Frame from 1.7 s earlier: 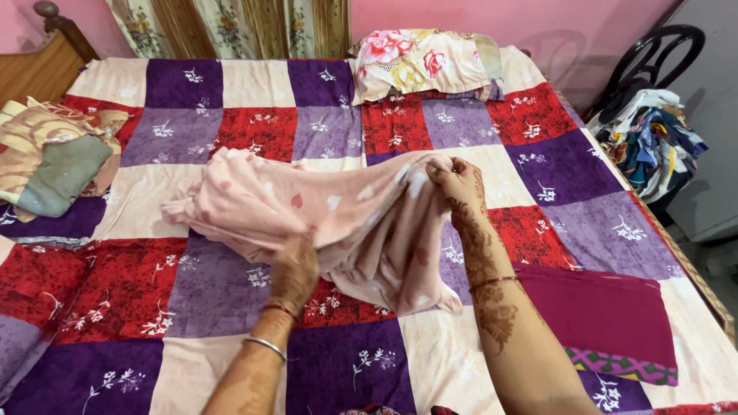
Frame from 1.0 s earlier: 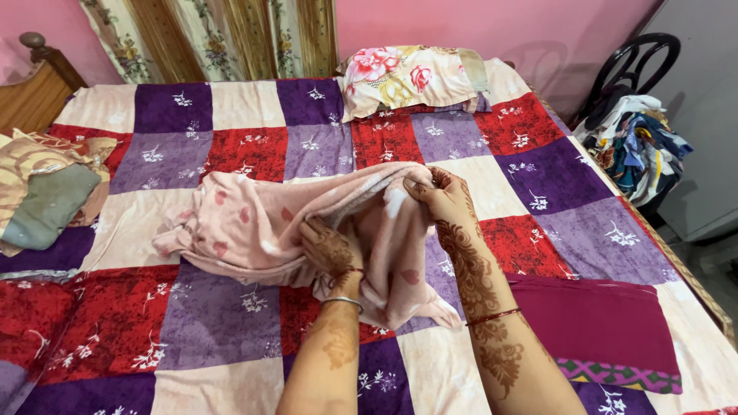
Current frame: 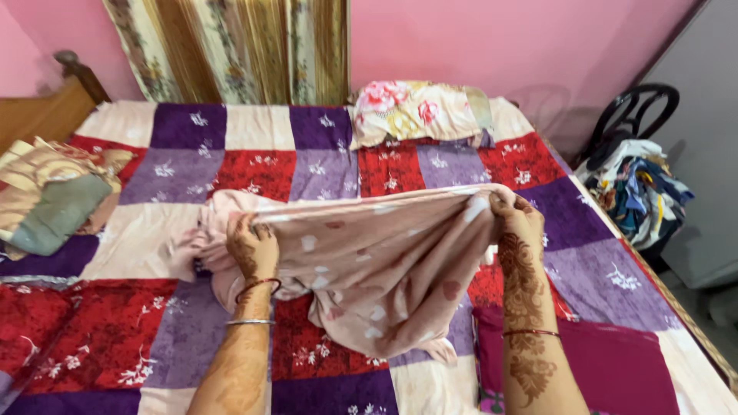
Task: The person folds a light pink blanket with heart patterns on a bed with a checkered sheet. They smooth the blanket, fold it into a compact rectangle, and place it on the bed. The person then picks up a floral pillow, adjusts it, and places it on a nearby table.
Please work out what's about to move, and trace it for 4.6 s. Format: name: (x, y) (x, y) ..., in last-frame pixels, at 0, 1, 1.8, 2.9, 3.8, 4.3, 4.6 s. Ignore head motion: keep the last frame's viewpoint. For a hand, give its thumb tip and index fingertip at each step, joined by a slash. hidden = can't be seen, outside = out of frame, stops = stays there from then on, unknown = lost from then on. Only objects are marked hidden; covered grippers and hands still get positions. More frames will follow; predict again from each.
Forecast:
light pink heart-patterned blanket: (352, 256) (349, 286) (324, 303) (311, 297) (310, 292) (323, 283) (334, 272)
left hand: (259, 221)/(255, 211) (251, 238)/(245, 235) (349, 263)/(344, 254) (337, 324)/(338, 312) (354, 282)/(344, 273) (337, 314)/(320, 305) (268, 251)/(243, 237)
right hand: (494, 198)/(495, 192) (496, 204)/(503, 196) (397, 288)/(390, 275) (397, 228)/(402, 221) (395, 226)/(395, 217) (429, 212)/(432, 202) (447, 197)/(448, 194)

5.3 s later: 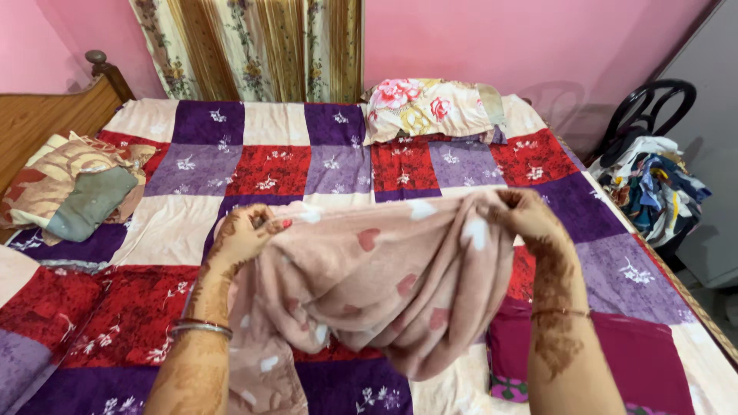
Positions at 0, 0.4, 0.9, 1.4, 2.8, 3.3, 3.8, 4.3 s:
light pink heart-patterned blanket: (357, 277) (358, 269) (350, 293) (317, 268) (335, 266) (326, 266) (342, 263) (349, 262)
left hand: (285, 225)/(269, 231) (298, 224)/(286, 214) (371, 245)/(361, 232) (391, 278)/(389, 255) (389, 274)/(378, 254) (359, 270)/(354, 241) (362, 291)/(368, 285) (371, 290)/(363, 286)
right hand: (487, 210)/(483, 201) (482, 218)/(484, 217) (462, 245)/(476, 241) (411, 265)/(412, 246) (439, 239)/(440, 227) (447, 233)/(447, 223) (442, 230)/(445, 221) (459, 230)/(459, 220)

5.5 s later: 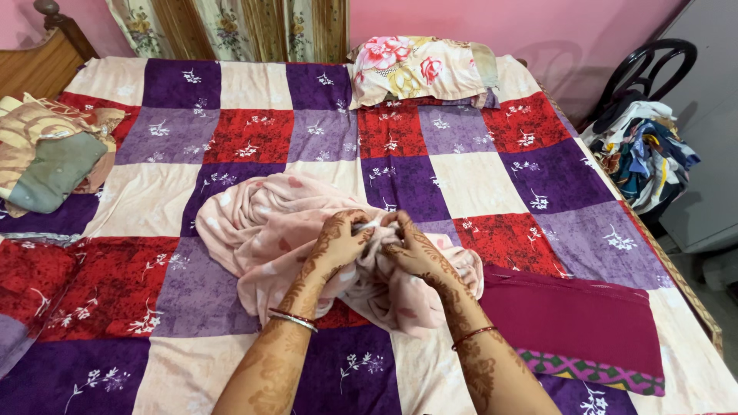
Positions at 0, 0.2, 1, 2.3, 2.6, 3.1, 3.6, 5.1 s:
light pink heart-patterned blanket: (306, 240) (307, 238) (335, 245) (321, 241) (318, 240) (343, 246) stops
left hand: (369, 230)/(367, 225) (375, 238)/(375, 228) (298, 198)/(283, 183) (373, 255)/(355, 233) (366, 238)/(351, 221) (334, 238)/(329, 226) (278, 246)/(278, 234) (337, 254)/(337, 221)
right hand: (383, 247)/(383, 224) (396, 243)/(386, 227) (422, 206)/(419, 189) (425, 213)/(419, 194) (429, 212)/(421, 193) (449, 203)/(444, 187) (464, 200)/(460, 184) (434, 206)/(435, 201)

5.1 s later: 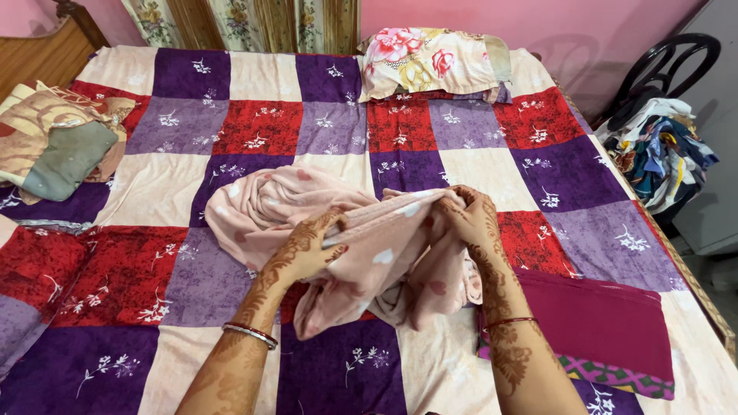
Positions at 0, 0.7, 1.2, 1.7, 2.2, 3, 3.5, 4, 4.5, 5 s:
light pink heart-patterned blanket: (352, 242) (347, 246) (347, 247) (320, 220) (355, 233) (328, 232) (324, 235) (326, 237) (332, 233) (346, 242)
left hand: (342, 247)/(342, 214) (308, 245)/(307, 230) (323, 228)/(318, 217) (382, 244)/(380, 227) (347, 190)/(328, 166) (370, 250)/(364, 241) (371, 258)/(372, 245) (375, 269)/(370, 246) (364, 268)/(354, 247) (350, 273)/(340, 251)
right hand: (443, 200)/(444, 196) (454, 195)/(457, 192) (447, 198)/(460, 186) (393, 243)/(392, 235) (422, 222)/(426, 205) (392, 266)/(389, 252) (386, 268)/(385, 249) (387, 256)/(396, 236) (391, 283)/(395, 269) (399, 300)/(398, 286)

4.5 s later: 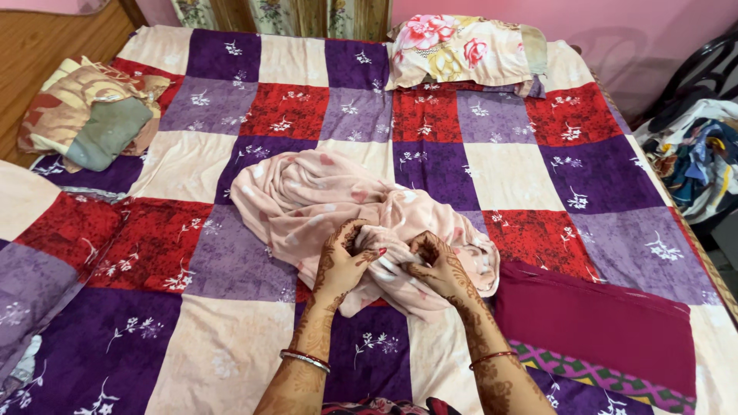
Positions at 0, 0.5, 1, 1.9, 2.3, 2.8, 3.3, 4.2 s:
light pink heart-patterned blanket: (352, 213) (365, 223) (371, 230) (361, 232) (356, 228) (354, 236) (422, 155) (477, 88)
left hand: (380, 249)/(371, 228) (366, 252)/(358, 231) (330, 251)/(315, 230) (304, 269)/(293, 247) (314, 274)/(305, 250) (291, 276)/(281, 251) (287, 1)/outside outside
right hand: (406, 267)/(411, 253) (413, 285)/(413, 271) (449, 271)/(448, 262) (408, 255)/(409, 241) (402, 239)/(397, 228) (399, 242)/(402, 228) outside outside

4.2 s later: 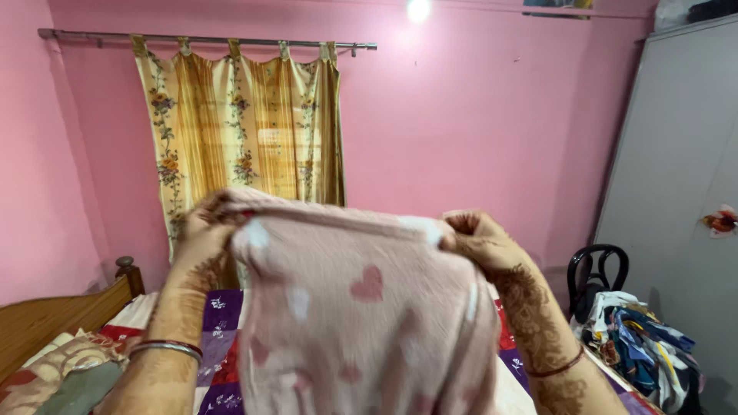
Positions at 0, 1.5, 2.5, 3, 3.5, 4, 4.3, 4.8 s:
light pink heart-patterned blanket: (363, 317) outside outside outside stops
left hand: (241, 215)/(233, 194) (341, 398)/(326, 371) (269, 378)/(252, 374) (296, 395)/(279, 389) (285, 391)/(269, 388) (292, 388)/(274, 386) (288, 388)/(270, 384) (294, 387)/(275, 385)
right hand: (434, 236)/(425, 236) outside outside outside outside outside outside outside

